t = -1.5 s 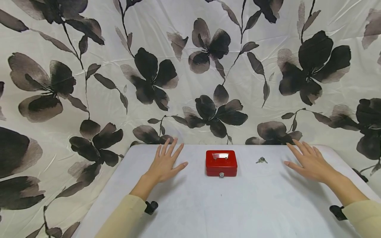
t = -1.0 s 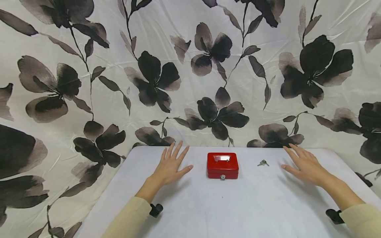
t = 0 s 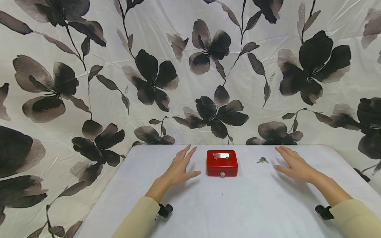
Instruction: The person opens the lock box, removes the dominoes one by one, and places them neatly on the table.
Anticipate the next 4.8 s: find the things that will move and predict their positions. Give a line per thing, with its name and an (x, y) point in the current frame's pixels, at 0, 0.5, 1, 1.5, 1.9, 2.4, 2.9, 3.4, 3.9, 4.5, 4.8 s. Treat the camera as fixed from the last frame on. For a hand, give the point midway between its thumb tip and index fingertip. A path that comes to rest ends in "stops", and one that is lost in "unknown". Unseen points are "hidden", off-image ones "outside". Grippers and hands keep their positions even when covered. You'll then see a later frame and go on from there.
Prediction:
left hand: (193, 159) (194, 159) (195, 159) (199, 160) (200, 160) (203, 161) (205, 161) stops
right hand: (267, 156) (265, 156) (262, 155) (259, 155) (258, 157) (256, 158) stops

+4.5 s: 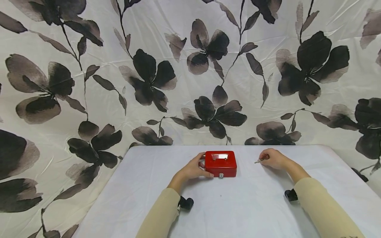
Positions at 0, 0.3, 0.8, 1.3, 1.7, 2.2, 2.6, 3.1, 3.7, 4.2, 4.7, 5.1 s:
small silver keys on a ring: (260, 161) (259, 161) (258, 162) (259, 162) (260, 162) (260, 162) (258, 162) (256, 164) (253, 166) (249, 167) (245, 169) (243, 171)
right hand: (253, 161) (254, 161) (254, 162) (254, 163) (255, 163) (255, 162) (253, 162) (251, 164) (248, 166) (244, 167) (240, 169) (237, 171)

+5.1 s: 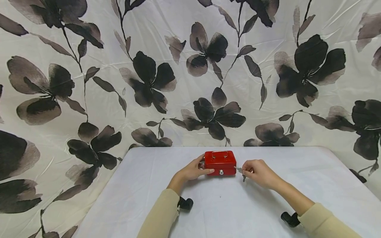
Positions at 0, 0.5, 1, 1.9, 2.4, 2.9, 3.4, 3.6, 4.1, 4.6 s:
small silver keys on a ring: (242, 172) (238, 174) (235, 175) (230, 175) (228, 175) (227, 175) stops
right hand: (236, 172) (233, 174) (230, 174) (225, 175) (223, 175) (223, 175) (220, 176) (220, 175) stops

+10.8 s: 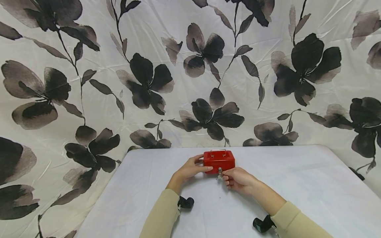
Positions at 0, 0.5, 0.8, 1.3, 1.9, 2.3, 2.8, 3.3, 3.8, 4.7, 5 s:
small silver keys on a ring: (220, 175) (221, 175) (221, 174) (222, 175) (222, 183) stops
right hand: (215, 173) (215, 174) (216, 175) (219, 176) (227, 174) (228, 170) (228, 169) (229, 169) (229, 170) (224, 161) (224, 162)

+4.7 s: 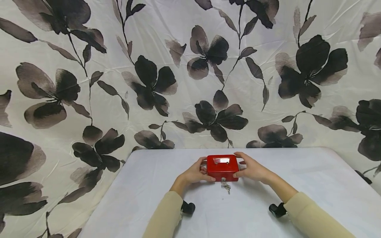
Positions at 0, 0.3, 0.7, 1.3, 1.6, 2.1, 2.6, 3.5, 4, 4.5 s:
right hand: (227, 163) (227, 164) (227, 164) (226, 163) (226, 164) (226, 164) (226, 163) (226, 161) (226, 158) (226, 155)

